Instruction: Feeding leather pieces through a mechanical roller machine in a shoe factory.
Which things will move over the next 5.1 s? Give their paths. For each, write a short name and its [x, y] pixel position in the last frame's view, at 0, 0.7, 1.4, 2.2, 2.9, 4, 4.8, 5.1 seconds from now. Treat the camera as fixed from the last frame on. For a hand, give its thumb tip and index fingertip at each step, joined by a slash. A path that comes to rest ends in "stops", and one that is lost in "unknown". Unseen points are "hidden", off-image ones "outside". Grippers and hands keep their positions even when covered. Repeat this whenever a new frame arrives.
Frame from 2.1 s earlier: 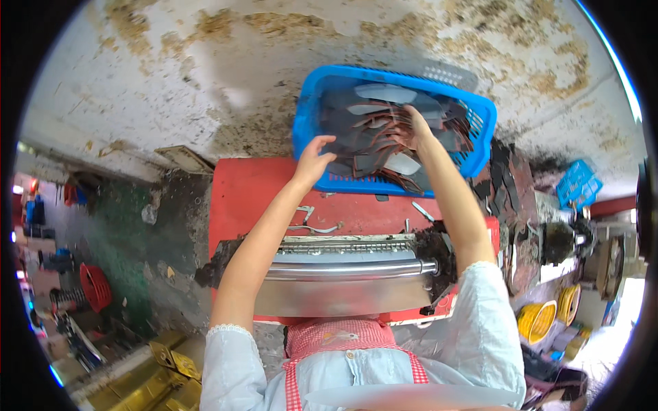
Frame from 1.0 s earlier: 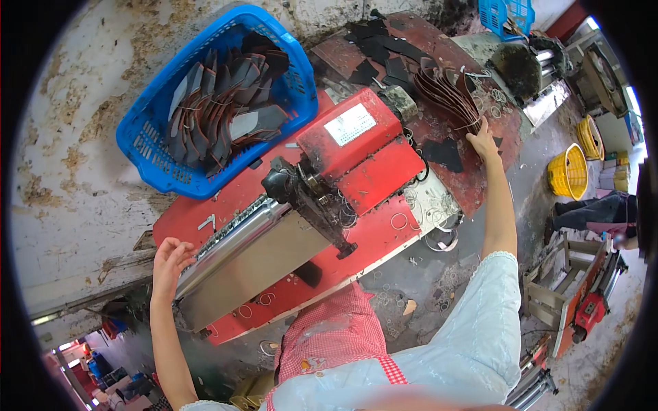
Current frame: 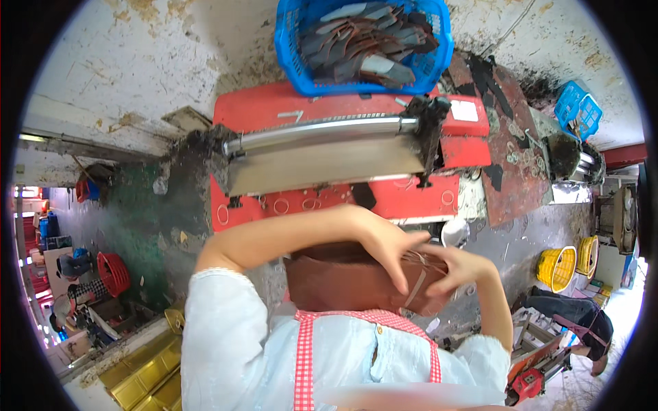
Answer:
bundle of brown leather pieces: [360, 279] [291, 307] [309, 295] [324, 273] [315, 215] [312, 209] stops
brown and grey leather piece: hidden hidden hidden hidden hidden [339, 104] [340, 78] [340, 78]
brown and grey leather piece: hidden hidden hidden hidden hidden hidden [342, 127] [332, 76]
left hand: [399, 295]/[418, 238] [320, 298]/[310, 248] [334, 291]/[327, 234] [323, 256]/[324, 227] [290, 225]/[286, 199] [313, 84]/[325, 78] [333, 107]/[340, 103] [305, 64]/[307, 61]
right hand: [429, 296]/[413, 254] [317, 263]/[330, 259] [373, 226]/[360, 231] [374, 275]/[347, 234] [350, 221]/[351, 200] [339, 217]/[338, 208] [338, 219]/[336, 209] [344, 214]/[345, 200]

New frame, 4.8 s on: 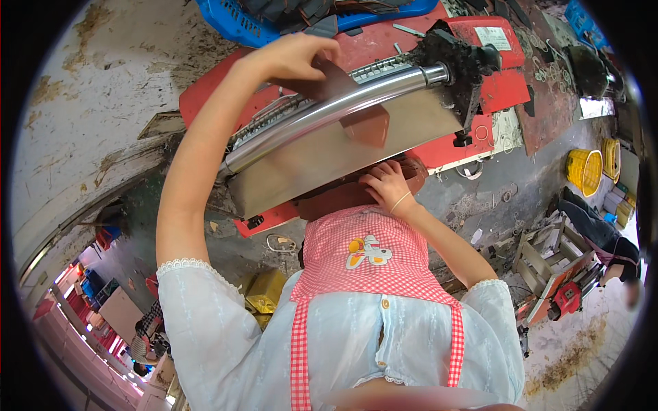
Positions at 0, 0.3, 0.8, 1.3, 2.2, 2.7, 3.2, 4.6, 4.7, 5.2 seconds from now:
brown and grey leather piece: [344, 95] [304, 30] hidden hidden hidden hidden hidden hidden hidden hidden
brown and grey leather piece: hidden [338, 195] [363, 101] [295, 63] hidden hidden hidden hidden hidden hidden
brown and grey leather piece: hidden hidden hidden [346, 159] [294, 70] hidden hidden hidden hidden hidden
brown and grey leather piece: hidden hidden hidden hidden [352, 152] [336, 60] [274, 62] hidden hidden hidden
brown and grey leather piece: hidden hidden hidden hidden hidden hidden hidden [335, 70] [327, 54] [272, 63]
left hand: [323, 73]/[329, 63] [261, 30]/[262, 25] [319, 74]/[323, 58] [276, 78]/[281, 60] [296, 78]/[303, 64] [290, 48]/[291, 40] [335, 90]/[337, 86] [312, 56]/[312, 44] [293, 43]/[307, 30] [330, 88]/[335, 84]
right hand: [370, 191]/[365, 182] [379, 201]/[375, 184] [368, 184]/[364, 175] [392, 175]/[398, 157] [387, 189]/[389, 162] [376, 195]/[369, 185] [370, 211]/[358, 192] [368, 181]/[358, 167] [374, 186]/[365, 173] [388, 198]/[386, 176]

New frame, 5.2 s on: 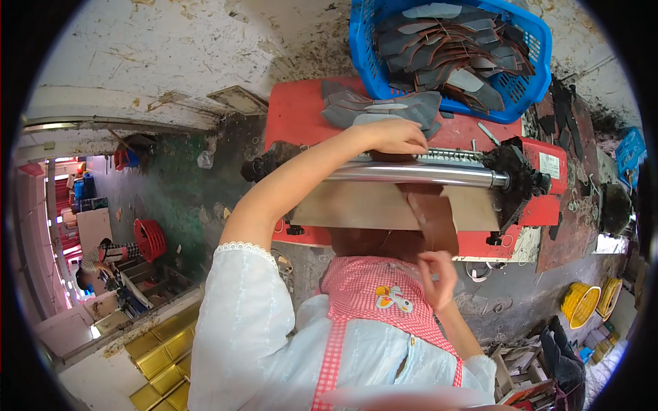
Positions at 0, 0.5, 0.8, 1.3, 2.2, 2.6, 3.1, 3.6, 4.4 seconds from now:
brown and grey leather piece: [427, 206] [439, 131] [397, 117] hidden hidden hidden hidden hidden hidden
brown and grey leather piece: hidden [373, 258] [419, 236] [440, 149] hidden hidden hidden hidden hidden
brown and grey leather piece: hidden hidden hidden hidden [437, 148] [387, 116] [380, 110] hidden hidden
brown and grey leather piece: hidden hidden hidden hidden hidden [412, 226] [418, 144] [411, 124] hidden
brown and grey leather piece: hidden hidden hidden hidden hidden hidden hidden [419, 263] [440, 146]
left hand: [421, 155]/[423, 153] [407, 96]/[426, 90] [395, 130]/[403, 123] [417, 120]/[424, 110] [429, 117]/[441, 117] [386, 117]/[394, 106] [434, 148]/[436, 147] [409, 142]/[414, 141] [418, 113]/[436, 112]
right hand: [419, 263]/[427, 244] [407, 263]/[409, 254] [439, 269]/[444, 254] [404, 245]/[403, 229] [406, 239]/[406, 227] [428, 241]/[438, 217] [422, 262]/[424, 254] [436, 265]/[439, 256] [403, 244]/[403, 234]

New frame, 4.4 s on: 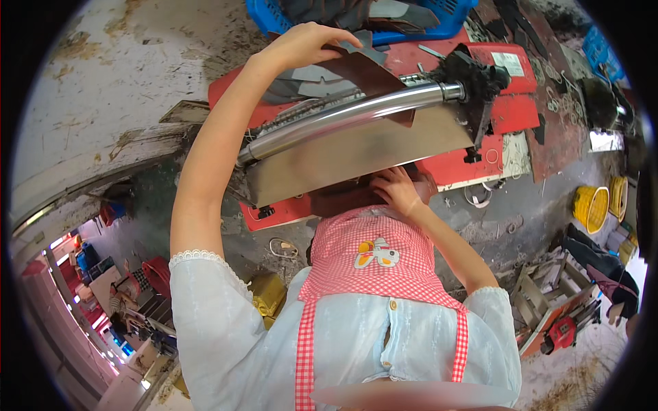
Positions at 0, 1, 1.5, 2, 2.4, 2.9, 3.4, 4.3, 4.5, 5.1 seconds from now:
brown and grey leather piece: [370, 77] [319, 75] hidden hidden hidden hidden hidden hidden hidden hidden
brown and grey leather piece: hidden [349, 198] [396, 120] [320, 36] [324, 67] [325, 61] hidden hidden hidden hidden
brown and grey leather piece: hidden hidden hidden hidden [341, 208] [396, 135] [334, 37] hidden hidden hidden
brown and grey leather piece: hidden hidden hidden hidden hidden hidden [349, 196] [328, 27] [329, 67] hidden
brown and grey leather piece: hidden hidden hidden hidden hidden hidden hidden [349, 199] [385, 152] [363, 68]
left hand: [335, 54]/[352, 46] [308, 43]/[327, 37] [365, 80]/[362, 72] [293, 51]/[300, 36] [294, 79]/[301, 71] [364, 92]/[371, 86] [301, 47]/[316, 36] [267, 26]/[280, 12] [307, 70]/[316, 60] [320, 46]/[334, 39]
right hand: [379, 190]/[374, 180] [390, 206]/[387, 190] [380, 203]/[379, 192] [379, 195]/[374, 188] [380, 201]/[376, 193] [383, 190]/[382, 178] [394, 200]/[393, 186] [372, 203]/[370, 193] [386, 168]/[395, 159] [379, 190]/[379, 167]

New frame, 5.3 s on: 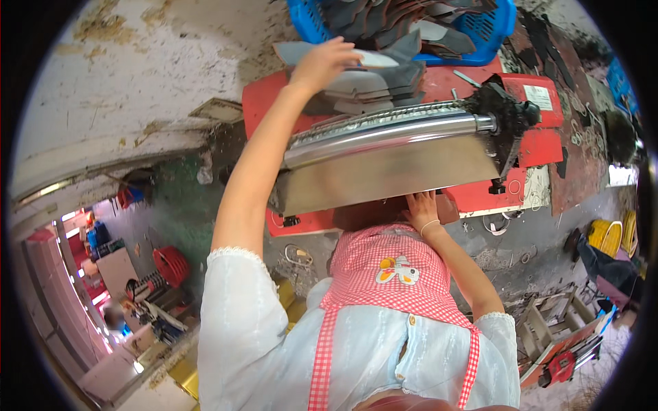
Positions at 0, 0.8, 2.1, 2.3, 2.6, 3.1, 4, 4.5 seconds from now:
brown and grey leather piece: [360, 59] [359, 82] hidden hidden hidden hidden hidden hidden
brown and grey leather piece: hidden [385, 212] [366, 37] [360, 61] [360, 75] hidden hidden hidden
brown and grey leather piece: hidden hidden [368, 80] [352, 73] [311, 59] [256, 84] [239, 124] [239, 135]
left hand: [344, 66]/[359, 55] [319, 86]/[329, 81] [344, 92]/[340, 74] [341, 94]/[339, 81] [301, 74]/[287, 67] [270, 102]/[252, 76] [261, 142]/[221, 116] [272, 152]/[236, 118]
right hand: [406, 213]/[406, 186] [420, 229]/[421, 214] [410, 43]/[393, 26] [410, 49]/[389, 35] [415, 73]/[388, 54] [290, 102]/[275, 83] [277, 111]/[261, 101] [275, 137]/[263, 131]

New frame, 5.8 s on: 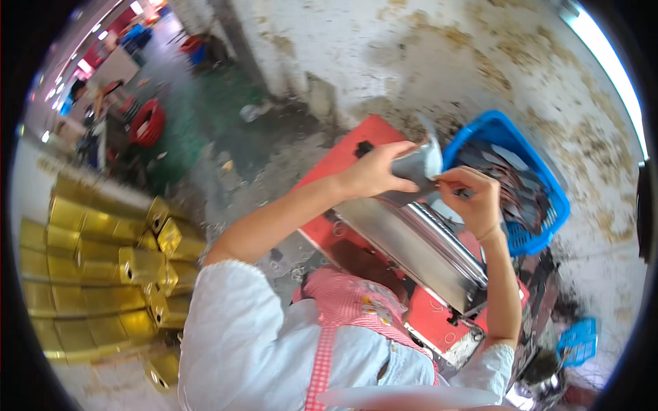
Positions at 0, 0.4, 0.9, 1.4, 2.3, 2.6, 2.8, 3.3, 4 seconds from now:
brown and grey leather piece: [424, 162] [432, 169] [436, 162] [444, 148] [452, 162] [448, 170] [453, 166] [447, 168] [455, 180]
left hand: [416, 193]/[423, 152] [423, 205]/[430, 164] [436, 202]/[435, 158] [437, 187]/[436, 157] [449, 195]/[447, 164] [445, 195]/[449, 164] [447, 198]/[445, 167] [443, 198]/[444, 176] [448, 205]/[454, 178]
right hand: [443, 188]/[440, 177] [441, 201]/[452, 194] [445, 192]/[453, 188] [452, 182]/[456, 182] [464, 192]/[466, 189] [467, 195]/[467, 188] [465, 194]/[467, 184] [463, 189]/[464, 183] [475, 191]/[469, 190]

